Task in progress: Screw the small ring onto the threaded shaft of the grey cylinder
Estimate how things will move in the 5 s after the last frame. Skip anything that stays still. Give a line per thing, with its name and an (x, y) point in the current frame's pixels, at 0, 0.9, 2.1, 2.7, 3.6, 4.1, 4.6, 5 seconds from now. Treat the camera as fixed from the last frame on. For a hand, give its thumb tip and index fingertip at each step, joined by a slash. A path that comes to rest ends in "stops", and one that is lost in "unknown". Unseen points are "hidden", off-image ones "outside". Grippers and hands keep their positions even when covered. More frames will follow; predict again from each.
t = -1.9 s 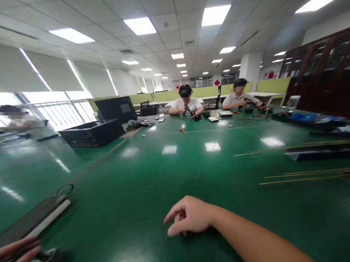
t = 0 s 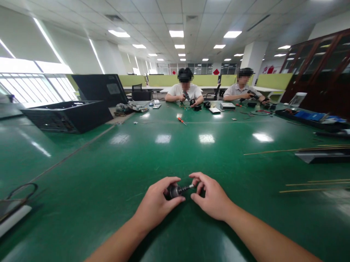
grey cylinder with threaded shaft: (176, 191) (183, 193) stops
left hand: (182, 199)/(181, 182) (183, 202)/(185, 189) (186, 200)/(187, 191) (186, 200)/(186, 190) (185, 198)/(186, 189) stops
right hand: (194, 197)/(189, 179) (189, 197)/(187, 195) (189, 198)/(188, 199) (190, 197)/(189, 198) (190, 195)/(188, 197) stops

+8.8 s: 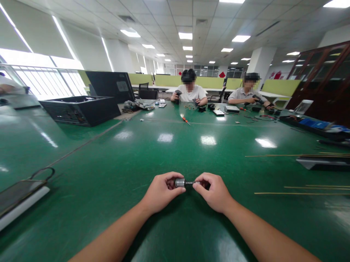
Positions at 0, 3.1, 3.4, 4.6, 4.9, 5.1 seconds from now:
right hand: (195, 185)/(195, 187) (177, 240)/(171, 225) (177, 239)/(171, 226) (175, 245)/(170, 229) stops

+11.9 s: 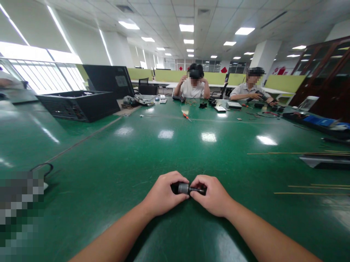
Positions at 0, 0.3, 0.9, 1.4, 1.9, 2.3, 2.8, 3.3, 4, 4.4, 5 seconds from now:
grey cylinder with threaded shaft: (187, 188) (187, 188) (187, 188) (187, 188) (187, 188) (188, 187) (187, 188) (187, 188) (187, 187) (185, 186) (182, 183)
left hand: (186, 195)/(190, 187) (186, 195)/(190, 187) (186, 195)/(190, 186) (187, 194)/(190, 186) (186, 194)/(190, 186) (186, 194)/(190, 187) (186, 194)/(189, 186) (186, 194)/(189, 186) (187, 193)/(189, 185) (186, 192)/(188, 184) (183, 190)/(185, 180)
right hand: (193, 193)/(192, 191) (193, 193)/(191, 192) (193, 192)/(191, 191) (192, 193)/(192, 192) (193, 193)/(192, 192) (193, 193)/(192, 192) (193, 193)/(192, 192) (193, 193)/(192, 191) (193, 194)/(192, 191) (192, 190)/(191, 190) (193, 186)/(193, 188)

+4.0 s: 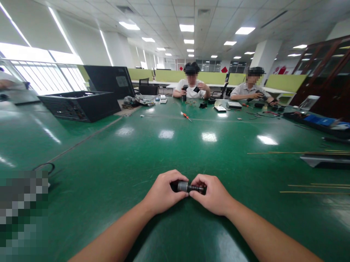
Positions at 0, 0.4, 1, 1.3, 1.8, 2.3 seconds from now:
grey cylinder with threaded shaft: (186, 187) (185, 186) (181, 183) (181, 182) stops
left hand: (186, 193)/(188, 185) (185, 192)/(188, 184) (183, 190)/(185, 180) (182, 189)/(184, 179) (181, 188)/(183, 179) (179, 186)/(182, 177)
right hand: (193, 194)/(192, 191) (191, 190)/(191, 190) (192, 186)/(192, 188) stops

